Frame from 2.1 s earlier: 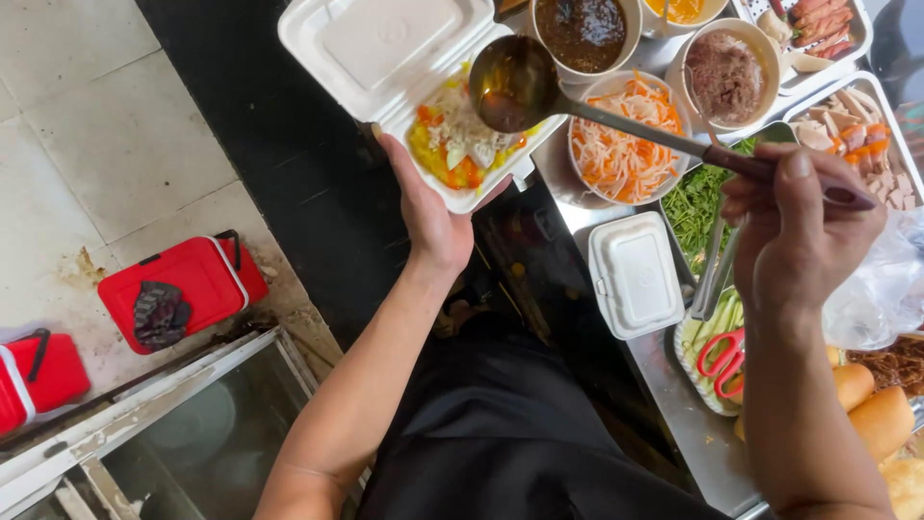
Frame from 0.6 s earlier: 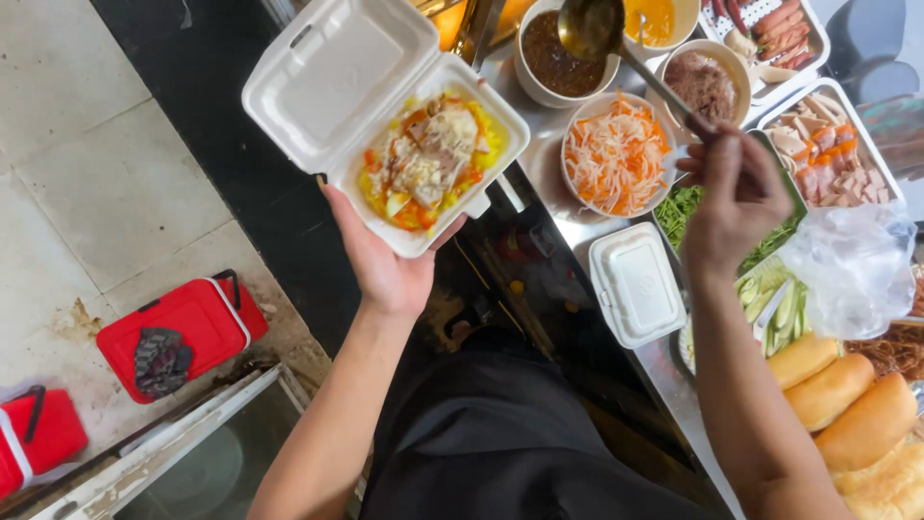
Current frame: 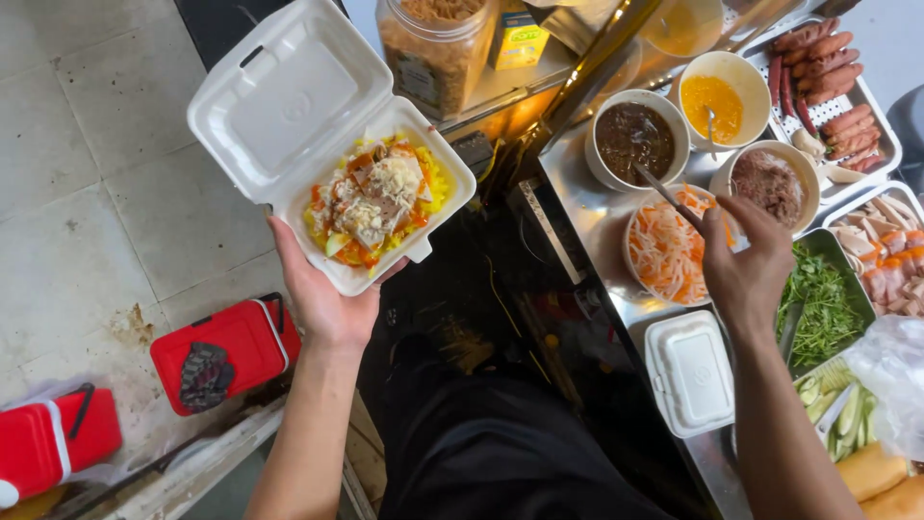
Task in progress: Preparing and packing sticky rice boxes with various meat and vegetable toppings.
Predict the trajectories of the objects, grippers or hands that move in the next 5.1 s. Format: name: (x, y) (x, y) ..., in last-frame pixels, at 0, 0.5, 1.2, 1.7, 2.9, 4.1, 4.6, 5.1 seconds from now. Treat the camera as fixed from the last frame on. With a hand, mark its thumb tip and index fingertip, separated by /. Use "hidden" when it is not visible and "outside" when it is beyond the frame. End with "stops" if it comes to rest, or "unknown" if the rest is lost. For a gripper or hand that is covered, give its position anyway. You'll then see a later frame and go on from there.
white foam clamshell box: (332, 147) (295, 80) (316, 60) (306, 57) (701, 417) (818, 291) stops
white foam clamshell box: (692, 373) (692, 373) (692, 373) (692, 373) (692, 373) (650, 381) (638, 388) (694, 355)
left hand: (269, 220)/(317, 177) (209, 121)/(273, 96) (229, 82)/(292, 63) (205, 76)/(293, 63) (669, 375)/(700, 392) (700, 401)/(676, 381) (696, 395)/(698, 390) (753, 372)/(801, 391)
right hand: (712, 211)/(720, 193) (440, 17)/(427, 1) (392, 17)/(387, 1) (423, 2)/outside (744, 450)/(751, 406) (838, 298)/(846, 310) (846, 342)/(870, 341) (798, 465)/(794, 435)

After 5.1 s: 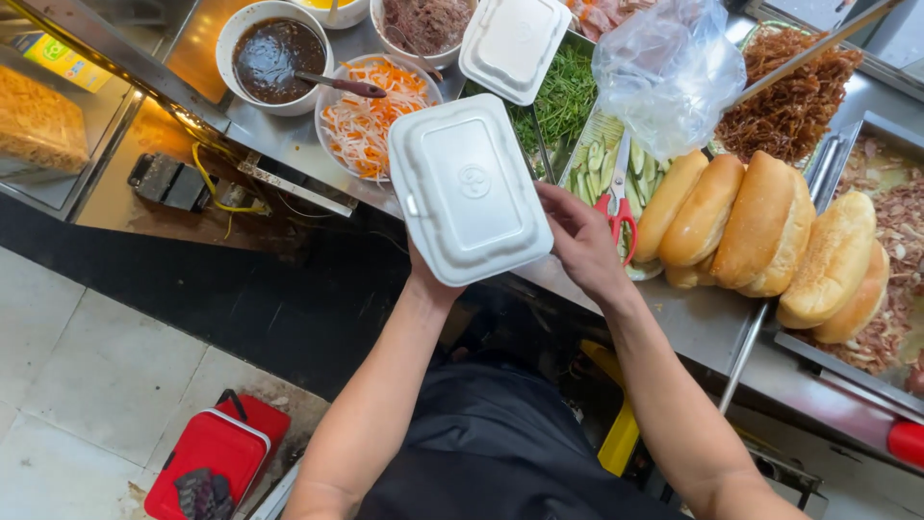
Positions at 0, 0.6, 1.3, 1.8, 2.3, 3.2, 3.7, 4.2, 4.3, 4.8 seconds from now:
white foam clamshell box: (469, 188) (457, 113) (290, 100) (282, 101) (275, 106) (434, 130) (565, 220) (613, 243) (614, 245) (617, 259)
red squeeze bottle: (907, 442) (907, 442) (907, 442) (907, 442) (907, 442) (907, 442) (907, 442) outside (914, 425) (762, 418)
left hand: (417, 183)/(475, 158) (233, 135)/(323, 102) (155, 111)/(243, 95) (167, 112)/(236, 92) (169, 116)/(234, 96) (368, 119)/(426, 117) (575, 228)/(602, 219) (604, 247)/(640, 243) (598, 247)/(643, 247) (585, 257)/(628, 259)
right hand: (536, 214)/(526, 192) (464, 151)/(436, 141) (390, 61)/(401, 35) (395, 60)/(394, 54) (429, 49)/(427, 51) (613, 227)/(622, 214) (923, 487)/(852, 440) outside outside (722, 419)/(796, 400)

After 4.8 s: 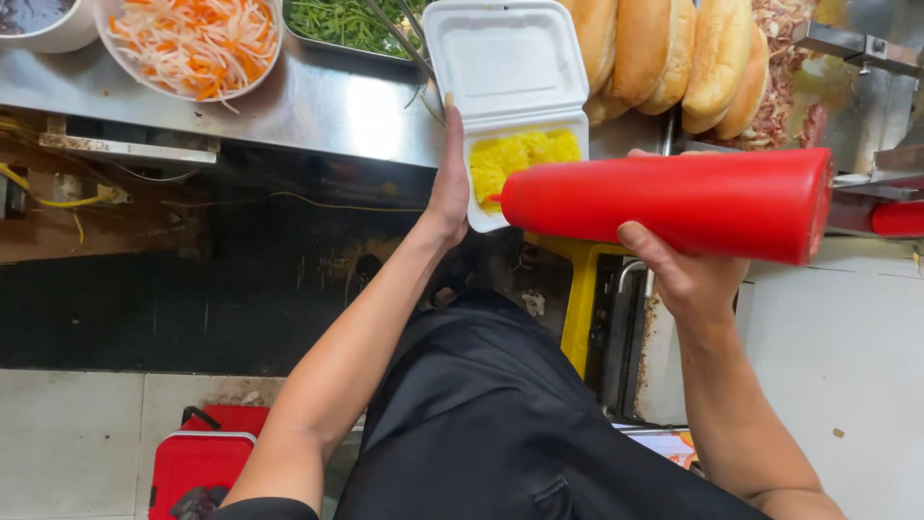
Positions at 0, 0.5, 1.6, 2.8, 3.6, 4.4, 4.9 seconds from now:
white foam clamshell box: (508, 116) (508, 116) (543, 90) (344, 105) (358, 111) stops
red squeeze bottle: (667, 202) (752, 218) (855, 203) (816, 201) stops
red-handled scissors: hidden hidden hidden (490, 68) (580, 180) (457, 196) (403, 207)
cucumber slice: hidden hidden hidden hidden hidden (377, 149) (354, 133)
left hand: (449, 110)/(507, 102) (436, 109)/(498, 103) (469, 68)/(518, 53) (310, 115)/(271, 110) (482, 121)/(466, 117) (346, 184)/(355, 176) (332, 148)/(340, 151)
right hand: (629, 221)/(693, 167) (711, 222)/(801, 176) (866, 217)/(824, 189) (498, 110)/(524, 67) (574, 229)/(573, 185) (469, 200)/(449, 214) (418, 216)/(408, 232)

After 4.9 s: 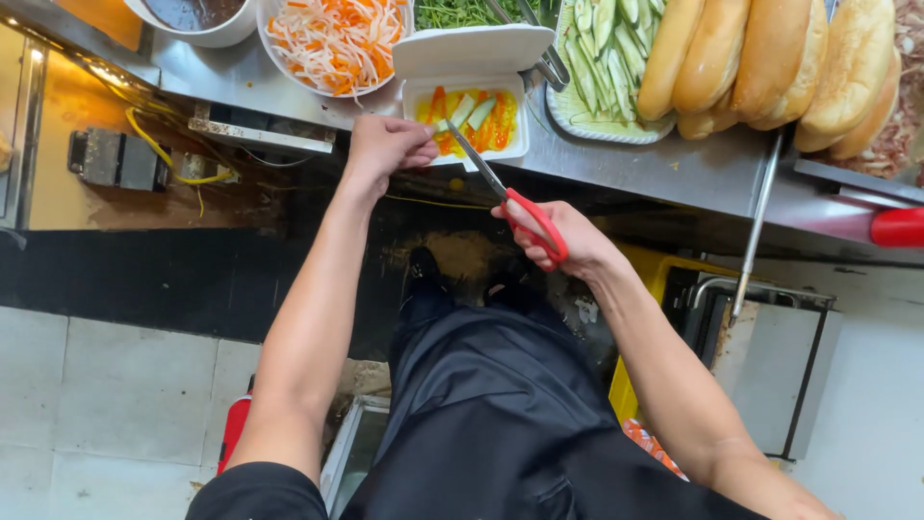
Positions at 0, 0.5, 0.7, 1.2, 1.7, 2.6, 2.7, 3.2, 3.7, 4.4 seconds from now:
white foam clamshell box: (468, 94) (474, 92) (479, 112) (391, 150) (226, 140) (224, 74) (232, 66) (211, 64) (192, 89) (233, 22)
red-handled scissors: (505, 194) (617, 60) (592, 20) (573, 14) stops
metal tongs: (534, 36) (534, 36) (534, 36) (540, 5) (472, 54) (400, 12) (374, 76) (397, 83) (436, 31) outside
cucumber slice: (456, 114) (473, 113) (474, 116) (407, 195) (278, 169) (278, 101) (282, 91) (265, 94) (246, 125) (278, 68)
bunch of pickled carrot and radish shreds: hidden hidden hidden hidden hidden outside (237, 42) (275, 91) (254, 113) (289, 52)
left hand: (434, 127)/(439, 131) (424, 97)/(415, 119) (406, 95)/(412, 104) (335, 210)/(372, 172) (193, 217)/(224, 158) (181, 139)/(239, 87) (188, 130)/(246, 74) (162, 139)/(227, 74) (149, 170)/(204, 109) (176, 100)/(237, 46)
right hand: (515, 204)/(497, 218) (606, 95)/(636, 80) (595, 58)/(614, 21) (554, 51)/(575, 22) (496, 88)/(498, 39) (461, 60)/outside (435, 112)/(411, 55) (456, 129)/(439, 70) (466, 67)/(467, 16) (485, 62)/outside

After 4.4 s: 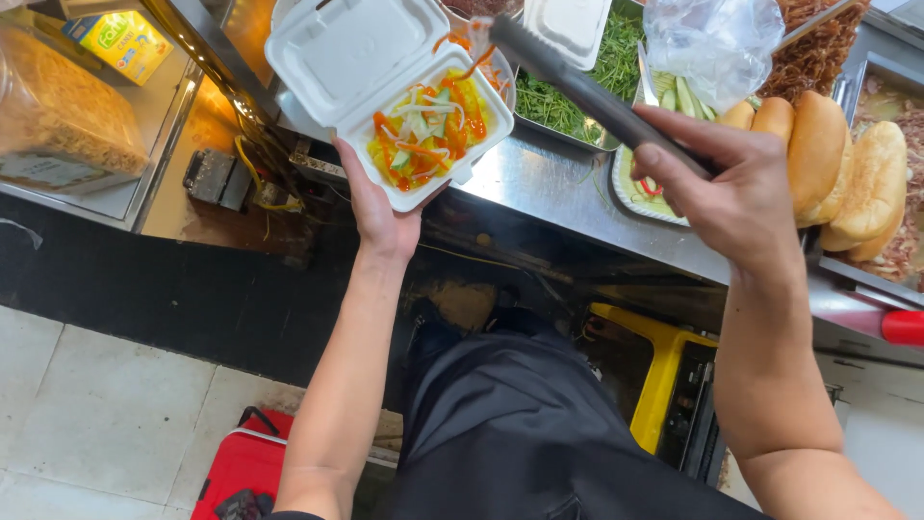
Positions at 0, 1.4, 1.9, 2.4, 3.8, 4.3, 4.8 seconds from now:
white foam clamshell box: (393, 90) (369, 140) (555, 166) (550, 160) stops
red-handled scissors: (647, 94) (647, 94) (647, 94) (647, 94) (673, 120) (728, 219) (637, 231)
metal tongs: (592, 98) hidden (771, 137) (653, 219) (631, 153) stops
cucumber slice: (416, 130) (402, 193) hidden hidden hidden hidden hidden
reddish-brown sausage: hidden hidden (713, 91) (607, 165) (525, 171) (538, 179) (547, 189)
bunch of pickled carrot and radish shreds: (423, 118) (412, 192) (561, 210) (547, 189) (571, 184) (571, 184) hidden
left hand: (334, 143)/(379, 107) (317, 210)/(340, 171) (506, 182)/(526, 181) (520, 170)/(494, 165) (514, 190)/(506, 187) (521, 199)/(518, 188) (543, 207)/(532, 195)

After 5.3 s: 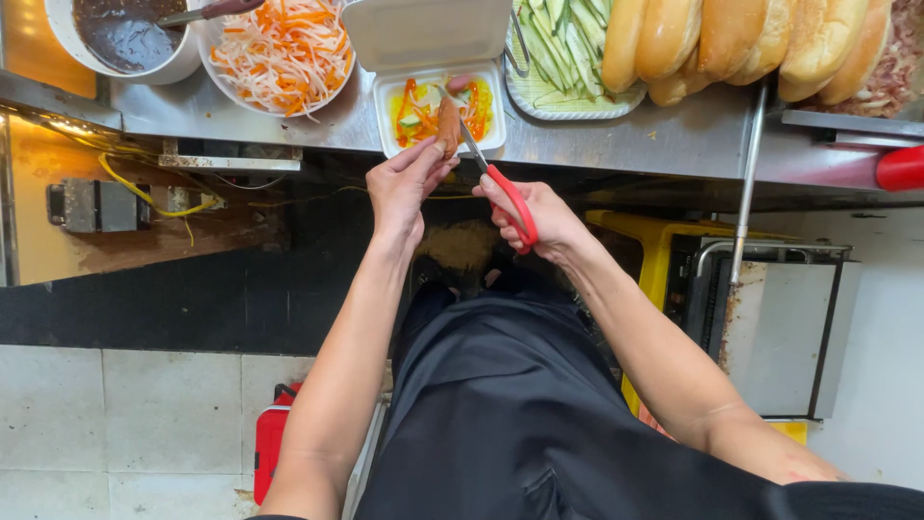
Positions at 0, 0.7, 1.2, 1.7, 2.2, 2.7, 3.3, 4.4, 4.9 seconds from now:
reddish-brown sausage: (448, 126) (436, 104) (426, 111) (431, 105) (426, 108) (425, 106) stops
left hand: (438, 146)/(438, 137) (440, 131)/(430, 113) (427, 133)/(421, 119) (435, 128)/(426, 113) (416, 124)/(417, 114) (430, 119)/(421, 109) (411, 113)/(414, 106) (415, 109)/(413, 98) (411, 114)/(407, 102)
right hand: (488, 178)/(474, 195) (485, 187)/(472, 203) (487, 172)/(468, 196) (479, 176)/(467, 196) (481, 175)/(462, 195) (477, 177)/(464, 199) (476, 178)/(458, 194) (467, 186)/(476, 212) (470, 177)/(464, 201)

